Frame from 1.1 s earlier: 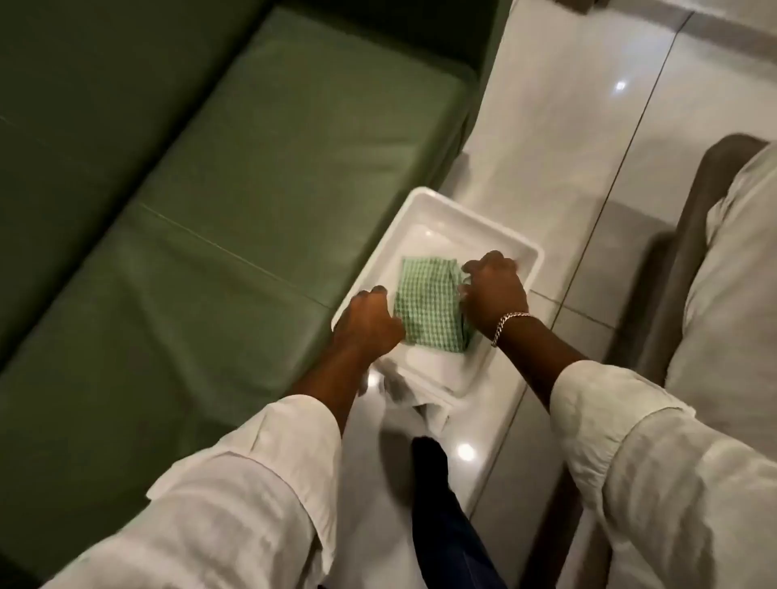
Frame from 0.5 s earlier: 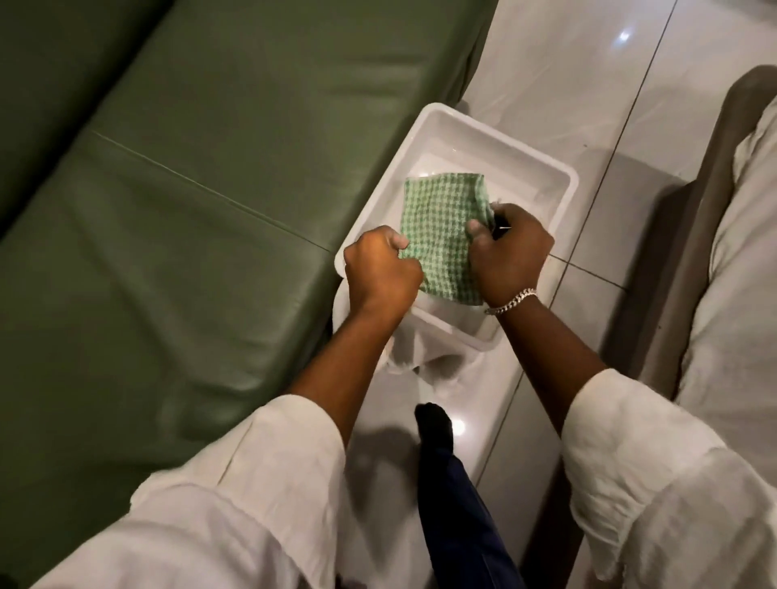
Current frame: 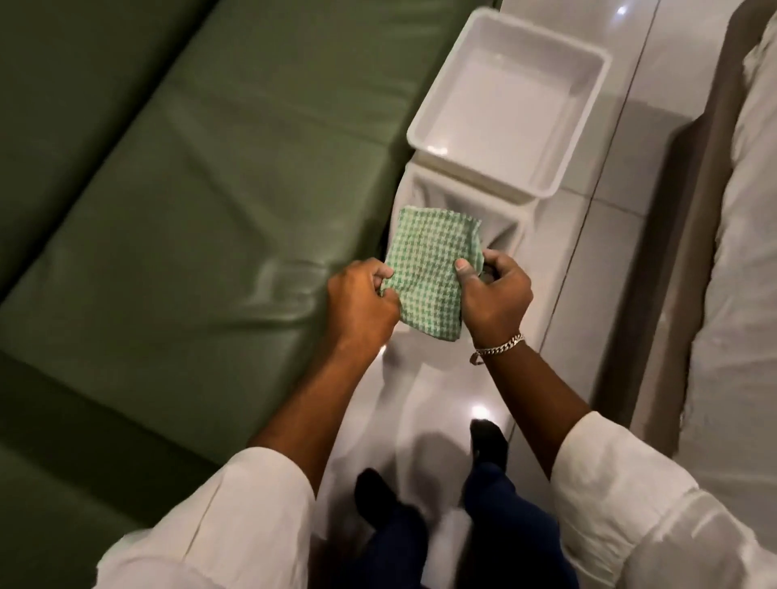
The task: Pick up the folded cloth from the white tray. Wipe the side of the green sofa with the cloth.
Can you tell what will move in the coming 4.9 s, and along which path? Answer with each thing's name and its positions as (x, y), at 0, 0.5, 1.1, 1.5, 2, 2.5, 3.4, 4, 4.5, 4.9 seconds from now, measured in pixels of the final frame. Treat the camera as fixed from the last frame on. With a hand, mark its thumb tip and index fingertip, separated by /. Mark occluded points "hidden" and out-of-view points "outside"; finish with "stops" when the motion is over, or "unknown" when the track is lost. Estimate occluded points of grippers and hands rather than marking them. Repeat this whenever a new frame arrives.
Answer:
green checkered cloth: (431, 270) (353, 406) (318, 389) (327, 377) (330, 382) (321, 397) (341, 357) (355, 333) (354, 327) (348, 334)
left hand: (387, 288)/(391, 272) (330, 436)/(332, 425) (301, 410)/(307, 378) (318, 393)/(323, 350) (317, 389)/(322, 346) (319, 386)/(327, 344) (336, 345)/(341, 314) (345, 334)/(348, 301) (340, 338)/(348, 302) (320, 370)/(331, 330)
right hand: (463, 262)/(471, 254) (365, 405)/(366, 399) (322, 372)/(337, 361) (325, 369)/(343, 354) (333, 373)/(344, 363) (308, 400)/(332, 380) (333, 351)/(349, 337) (350, 328)/(364, 313) (348, 320)/(363, 304) (338, 328)/(356, 315)

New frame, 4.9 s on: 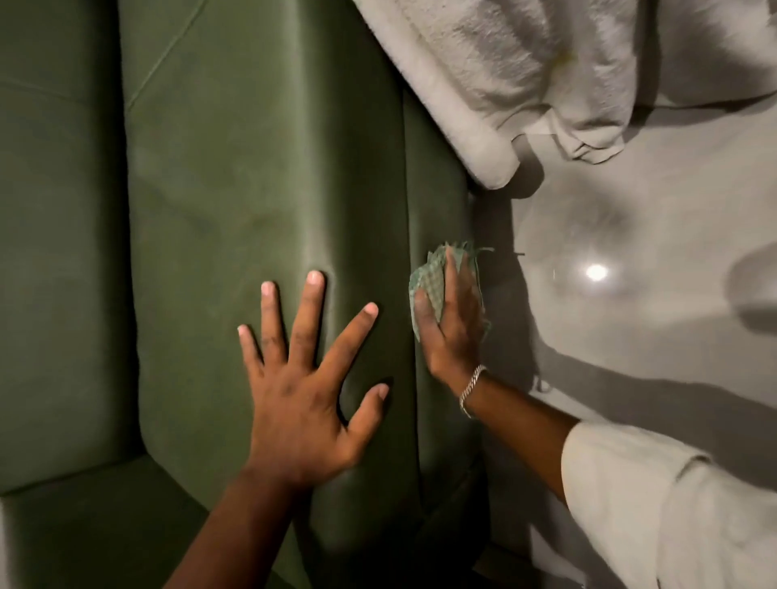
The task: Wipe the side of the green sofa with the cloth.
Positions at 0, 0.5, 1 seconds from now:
green checkered cloth: (444, 291) (462, 371) (256, 112)
left hand: (386, 384)/(369, 307) (404, 357)/(375, 286) outside
right hand: (417, 292)/(446, 255) (450, 350)/(461, 336) (248, 0)/outside

